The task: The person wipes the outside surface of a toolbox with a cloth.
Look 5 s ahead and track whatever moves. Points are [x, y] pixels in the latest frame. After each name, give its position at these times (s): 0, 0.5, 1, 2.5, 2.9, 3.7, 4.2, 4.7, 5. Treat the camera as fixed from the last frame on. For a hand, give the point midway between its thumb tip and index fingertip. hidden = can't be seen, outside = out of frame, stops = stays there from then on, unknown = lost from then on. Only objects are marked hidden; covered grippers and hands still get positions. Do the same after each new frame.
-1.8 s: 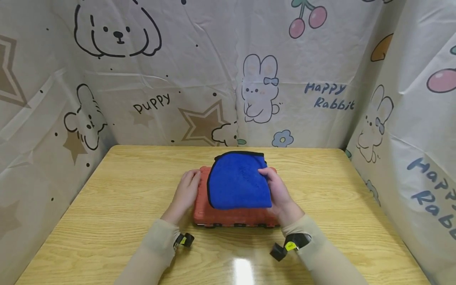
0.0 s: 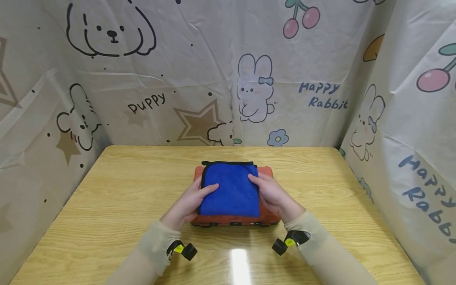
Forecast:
blue cloth with black trim: [229, 189] [226, 187] [200, 184] [171, 185] [183, 176] [193, 172] [193, 174] [190, 182] [188, 188]
left hand: [213, 176] [210, 174] [191, 169] [169, 164] [181, 156] [189, 155] [186, 159] [185, 168] [184, 176]
right hand: [240, 173] [241, 172] [256, 170] [263, 177] unknown

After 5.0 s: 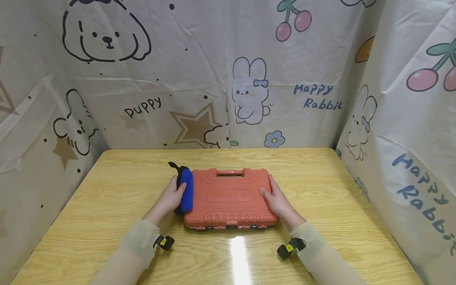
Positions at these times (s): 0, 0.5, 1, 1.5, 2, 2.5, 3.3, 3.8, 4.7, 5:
blue cloth with black trim: [185, 190] [183, 203] [182, 215] [181, 225] [182, 216] [184, 201] [185, 187] [185, 183] [182, 177] [191, 179]
left hand: [181, 178] [180, 190] [179, 203] [179, 209] [180, 202] [181, 187] [182, 173] [179, 169] [172, 160] [178, 159]

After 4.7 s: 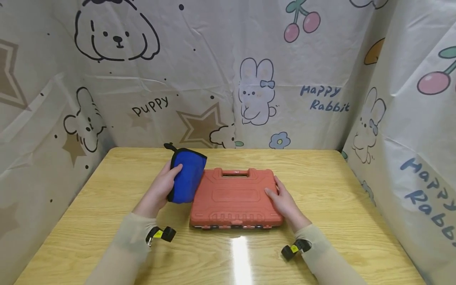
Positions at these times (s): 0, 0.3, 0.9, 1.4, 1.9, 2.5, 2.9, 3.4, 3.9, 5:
blue cloth with black trim: [187, 176] [197, 178] [227, 181] [233, 184] [237, 186] [248, 185] [258, 186] [263, 189] [269, 193] [305, 188]
left hand: [178, 159] [184, 158] [212, 165] [216, 169] [218, 168] [217, 169] [223, 167] [224, 169] [224, 175] [228, 174]
right hand: [265, 180] [265, 176] [244, 171] [241, 174] [244, 175] [254, 172] [263, 173] [268, 177] [273, 180] [312, 180]

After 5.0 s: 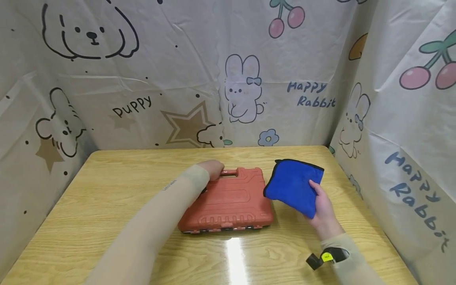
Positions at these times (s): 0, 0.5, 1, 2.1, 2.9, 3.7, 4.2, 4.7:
blue cloth with black trim: [294, 186] [305, 188] stops
red and black toolbox: [226, 200] [225, 200] [225, 191] [224, 172] [225, 176] [226, 193] [224, 188] [225, 193]
left hand: [216, 174] [214, 174] [212, 162] [215, 150] [220, 162] [222, 200] [219, 208] [221, 215]
right hand: [301, 178] [309, 180] stops

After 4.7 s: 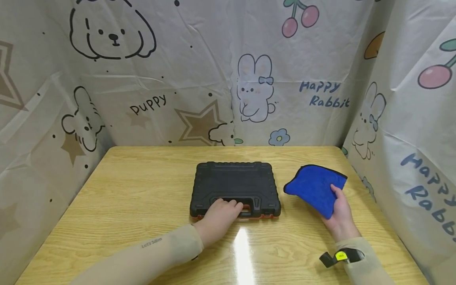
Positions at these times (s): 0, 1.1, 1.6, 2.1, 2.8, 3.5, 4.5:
blue cloth with black trim: [317, 188] [314, 190] [314, 191] [311, 192] [300, 166] [265, 166] [269, 195]
left hand: [231, 212] [193, 165] [193, 173] stops
right hand: [323, 181] [321, 182] [320, 183] [317, 184] [294, 154] [256, 167] [261, 206]

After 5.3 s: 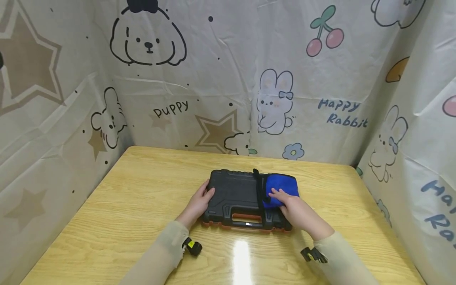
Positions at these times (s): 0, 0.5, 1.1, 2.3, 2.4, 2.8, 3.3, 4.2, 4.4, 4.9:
blue cloth with black trim: [279, 191] [273, 179] [270, 187] [268, 202] [268, 198] [265, 183] [259, 180] [262, 206] [260, 202] [255, 183]
right hand: [268, 198] [259, 184] [257, 195] [257, 209] [257, 204] [251, 188] [247, 187] [249, 213] [249, 208] [241, 189]

